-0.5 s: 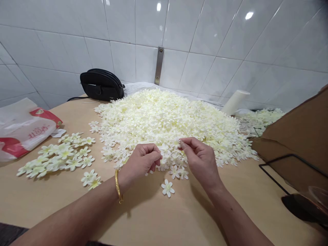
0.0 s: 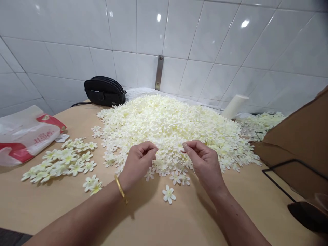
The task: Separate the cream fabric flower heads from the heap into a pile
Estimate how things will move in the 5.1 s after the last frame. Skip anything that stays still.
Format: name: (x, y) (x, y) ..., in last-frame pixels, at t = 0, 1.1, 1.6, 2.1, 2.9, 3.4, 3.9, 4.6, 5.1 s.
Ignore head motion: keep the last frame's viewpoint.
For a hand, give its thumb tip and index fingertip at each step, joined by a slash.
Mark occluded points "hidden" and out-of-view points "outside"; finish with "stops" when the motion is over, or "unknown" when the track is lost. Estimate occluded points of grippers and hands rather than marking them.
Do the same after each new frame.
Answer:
left hand: (158, 151)/(158, 158) (169, 158)/(166, 161) (165, 151)/(160, 163) (165, 150)/(169, 155) (169, 157)/(167, 158) (169, 162)/(168, 164) (168, 159)/(162, 165) (162, 151)/(159, 159) (159, 136)/(158, 135)
right hand: (185, 146)/(183, 150) (170, 153)/(172, 162) (167, 154)/(172, 162) (167, 159)/(170, 167) (171, 153)/(175, 163) (172, 153)/(174, 162) (169, 154)/(162, 156) (179, 147)/(183, 158) (182, 146)/(185, 155)

